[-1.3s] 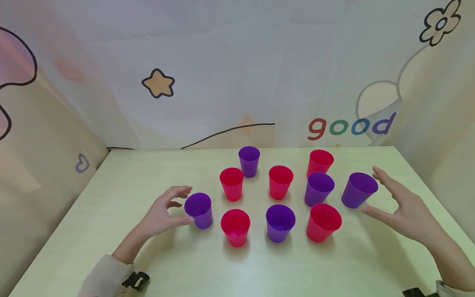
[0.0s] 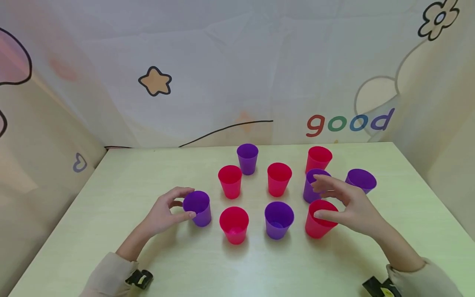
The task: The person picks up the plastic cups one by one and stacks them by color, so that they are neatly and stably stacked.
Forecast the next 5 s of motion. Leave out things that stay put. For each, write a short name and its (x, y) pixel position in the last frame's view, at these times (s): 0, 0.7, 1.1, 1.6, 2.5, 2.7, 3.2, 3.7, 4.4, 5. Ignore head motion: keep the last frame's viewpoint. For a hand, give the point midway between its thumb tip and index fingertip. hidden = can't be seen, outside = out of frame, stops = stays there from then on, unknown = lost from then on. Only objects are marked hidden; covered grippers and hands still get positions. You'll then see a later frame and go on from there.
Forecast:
purple plastic cup: (197, 208) (198, 208) (192, 208) (183, 209) stops
purple plastic cup: (278, 220) (278, 220) (278, 220) (278, 220) (279, 220) (278, 220) (277, 216) (278, 213) (277, 205) (270, 193)
left hand: (201, 198) (203, 200) (198, 200) (190, 200) (189, 202) (188, 201) (188, 201) (183, 197) stops
right hand: (311, 191) (293, 199) (289, 201) (285, 203) (277, 212) (276, 212) (277, 206) (278, 202) (277, 195) (271, 184)

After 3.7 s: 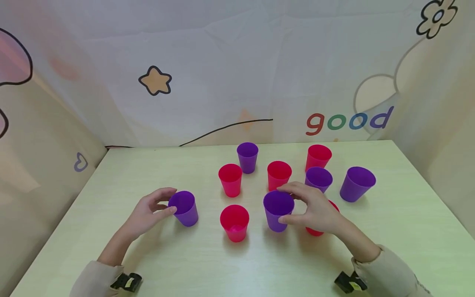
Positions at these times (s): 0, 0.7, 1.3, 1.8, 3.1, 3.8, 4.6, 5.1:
purple plastic cup: (278, 210) (277, 203) (270, 191) (261, 185) (233, 180) (212, 179) (193, 182) (185, 186)
right hand: (278, 200) (277, 193) (271, 182) (263, 177) (236, 171) (216, 170) (199, 173) (189, 177)

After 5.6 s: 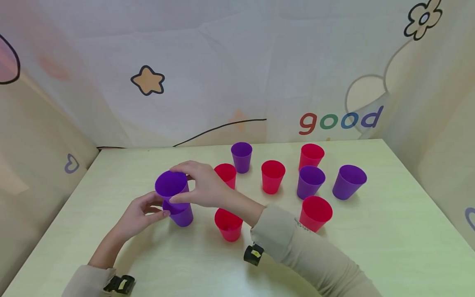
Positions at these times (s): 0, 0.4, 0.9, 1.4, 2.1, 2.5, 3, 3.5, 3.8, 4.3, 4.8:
purple plastic cup: (173, 191) (173, 192) (175, 196) (174, 200) (175, 202) stops
right hand: (177, 181) (177, 183) (180, 187) (182, 193) (184, 195) (187, 194) (192, 189) (197, 190) (202, 190) (221, 188) (242, 186)

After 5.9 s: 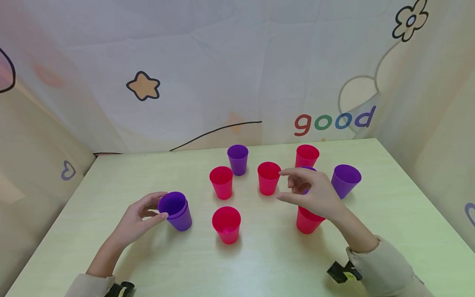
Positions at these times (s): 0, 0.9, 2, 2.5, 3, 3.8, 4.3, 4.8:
right hand: (279, 183) (306, 171) (309, 173) (307, 174) (306, 174) (308, 170) (308, 167) (307, 165)

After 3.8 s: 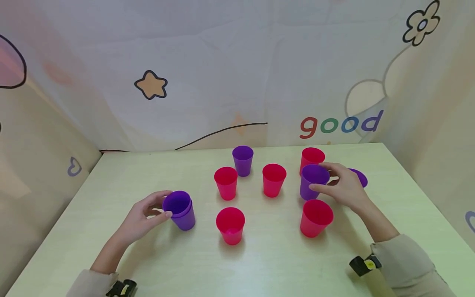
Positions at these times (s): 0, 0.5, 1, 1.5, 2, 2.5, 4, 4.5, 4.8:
purple plastic cup: (313, 182) (314, 179) (312, 177) (311, 175) (309, 174) (302, 173) (278, 168) (268, 168) (260, 167)
right hand: (313, 173) (314, 170) (313, 168) (312, 167) (309, 165) (302, 163) (280, 160) (270, 159) (263, 159)

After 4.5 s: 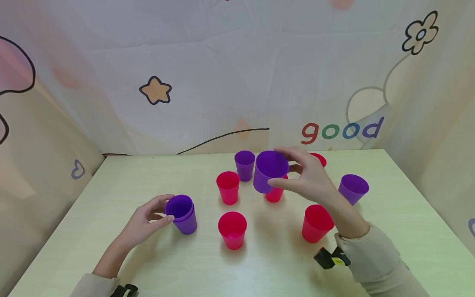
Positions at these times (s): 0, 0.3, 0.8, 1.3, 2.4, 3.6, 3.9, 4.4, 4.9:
purple plastic cup: (270, 172) (262, 171) (252, 172) (239, 173) (211, 180) (180, 189) (178, 190) (178, 193) (178, 198)
right hand: (272, 164) (265, 163) (254, 164) (243, 166) (217, 173) (187, 181) (184, 182) (184, 185) (185, 191)

